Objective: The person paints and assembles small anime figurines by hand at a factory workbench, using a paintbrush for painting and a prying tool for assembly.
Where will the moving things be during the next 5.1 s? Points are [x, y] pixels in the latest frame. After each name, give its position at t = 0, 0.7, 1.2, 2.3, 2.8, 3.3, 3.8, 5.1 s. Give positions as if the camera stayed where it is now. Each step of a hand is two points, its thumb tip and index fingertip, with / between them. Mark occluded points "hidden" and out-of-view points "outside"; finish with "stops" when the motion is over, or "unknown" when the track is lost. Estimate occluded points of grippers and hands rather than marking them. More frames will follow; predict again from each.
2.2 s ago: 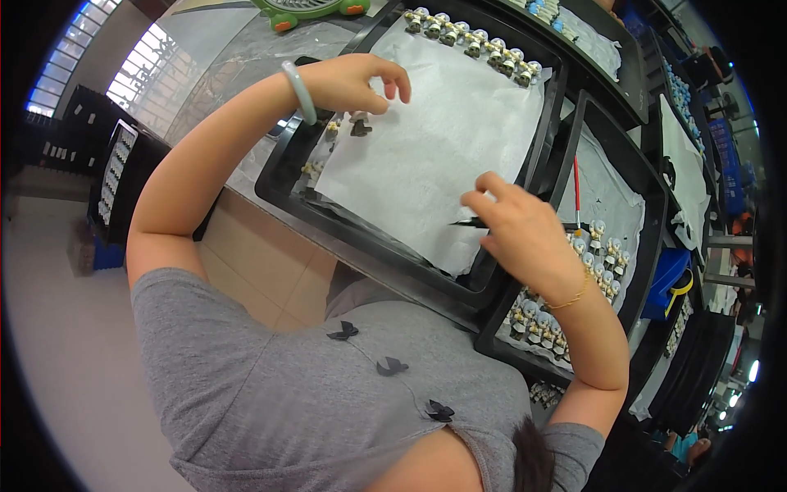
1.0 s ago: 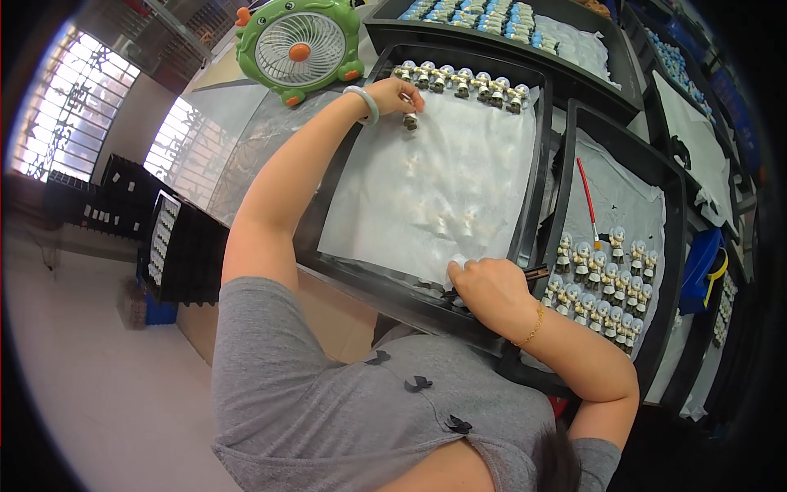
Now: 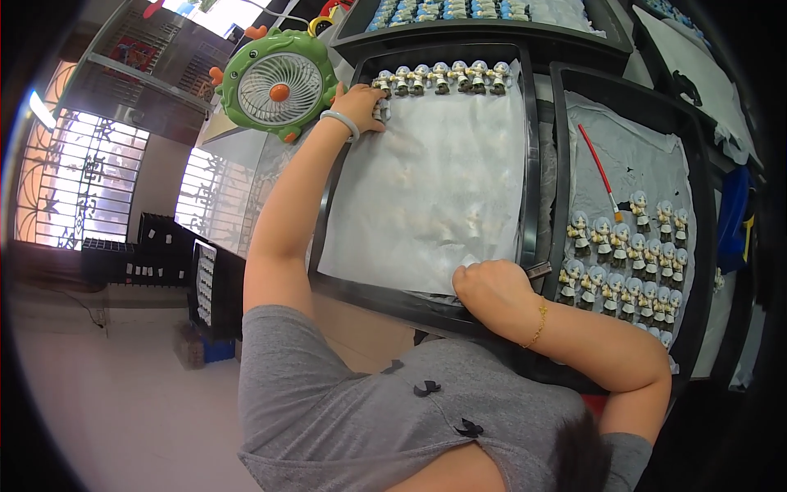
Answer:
red-handled paintbrush: [601, 171] [589, 143] [633, 129] [661, 223] [660, 223] [661, 224] hidden [716, 206]
black prying tool: [507, 282] [603, 164] [648, 155] [657, 262] [655, 261] [655, 261] hidden [698, 248]
blue-haired anime figurine: [578, 232] [578, 232] [601, 230] [547, 247] [542, 252] [538, 264] [532, 258] hidden
left hand: [380, 133]/[382, 100] [561, 143]/[563, 144] [588, 212]/[592, 204] [524, 300]/[571, 200] [526, 274]/[570, 227] [521, 296]/[555, 231] [519, 295]/[535, 232] [481, 140]/[515, 115]
right hand: [475, 291]/[476, 289] [601, 176]/[607, 170] [632, 155]/[638, 163] [652, 231]/[646, 226] stops

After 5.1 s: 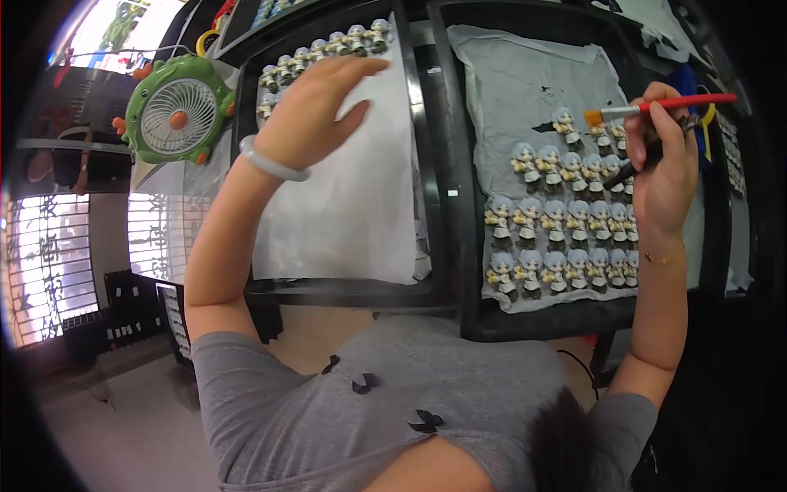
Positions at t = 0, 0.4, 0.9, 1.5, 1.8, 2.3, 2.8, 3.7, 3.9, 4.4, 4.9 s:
red-handled paintbrush: [659, 106] [663, 97] [640, 133] [635, 133] [633, 135] [625, 131] [617, 143] [636, 94] [670, 115] [679, 136] [640, 129]
black prying tool: [647, 156] [646, 140] [633, 178] [627, 178] [623, 181] [615, 177] [618, 179] [630, 137] [647, 167] [653, 190] [630, 175]
blue-haired anime figurine: [566, 125] [577, 135] [443, 167] [442, 203] [444, 211] [440, 211] [262, 167] [263, 180] stops
blue-haired anime figurine: [525, 165] [525, 165] [525, 165] [525, 165] [525, 165] [525, 165] [525, 165] [527, 167] [534, 168] [424, 151] [413, 198]
left hand: [360, 103]/[390, 66] [577, 124]/[561, 111] [426, 193]/[468, 114] [432, 249]/[465, 160] [440, 243]/[459, 168] [440, 247]/[449, 174] [269, 180]/[268, 141] [524, 170]/[523, 156] [542, 150]/[545, 133] [429, 158]/[457, 108] [411, 263]/[449, 139]
right hand: [659, 104]/[645, 90] [649, 93]/[644, 87] [634, 136]/[619, 123] [626, 139]/[611, 130] [621, 143]/[609, 133] [616, 141]/[603, 130] [622, 146]/[611, 132] [628, 100]/[625, 95] [663, 115]/[656, 113] [664, 131]/[655, 127] [632, 134]/[622, 127]

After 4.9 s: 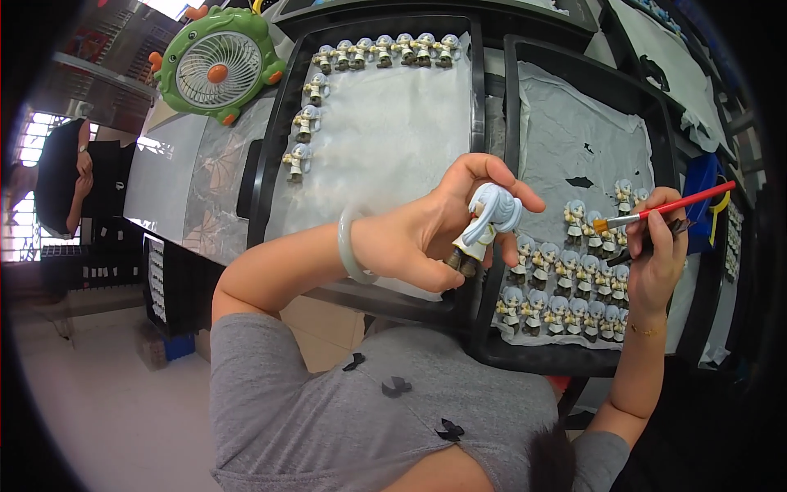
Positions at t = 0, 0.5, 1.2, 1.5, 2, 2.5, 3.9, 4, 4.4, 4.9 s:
red-handled paintbrush: [665, 208] [659, 209] [653, 212] [656, 210] [654, 204] [712, 219] [634, 182] [636, 195] [618, 204] [593, 235]
black prying tool: [647, 244] [641, 246] [641, 246] [641, 246] [636, 245] hidden hidden [611, 248] [605, 244] [609, 252]
blue-haired anime figurine: [482, 226] [490, 247] [273, 164] [297, 202] [297, 188] hidden [291, 200] stops
blue-haired anime figurine: [574, 220] [574, 220] [574, 220] [574, 220] [574, 220] [574, 220] [470, 212] [479, 219] [465, 238] [469, 254]
left hand: [456, 283]/[519, 179] [485, 276]/[505, 207] [285, 187]/[283, 136] [293, 219]/[302, 188] [286, 203]/[299, 176] [544, 207]/[584, 183] [444, 274]/[473, 161] [448, 281]/[489, 157] [445, 280]/[488, 185] [463, 288]/[472, 225]
right hand: [657, 210]/[650, 202] [653, 214]/[644, 202] [654, 216]/[648, 202] [651, 214]/[645, 201] [649, 211]/[643, 199] [707, 223]/[700, 223] [608, 194]/[603, 182] [617, 200]/[609, 189] [608, 206]/[600, 194] [590, 239]/[577, 224]

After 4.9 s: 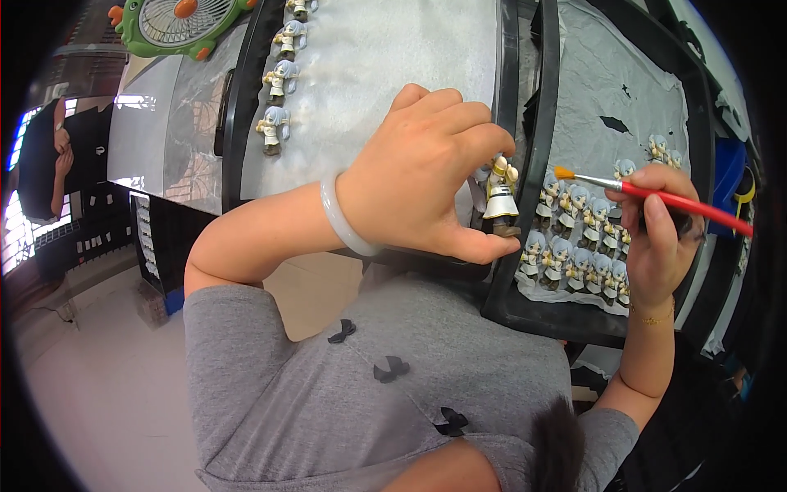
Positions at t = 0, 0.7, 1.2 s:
red-handled paintbrush: [654, 196] [667, 198] [670, 190]
black prying tool: [670, 223] [680, 237] [695, 228]
blue-haired anime figurine: [500, 194] [449, 110] [269, 180]
left hand: [488, 236]/[505, 156] [443, 181]/[446, 101] [260, 197]/[282, 159]
right hand: [651, 200]/[636, 178] [654, 208]/[641, 184] [680, 203]/[664, 175]

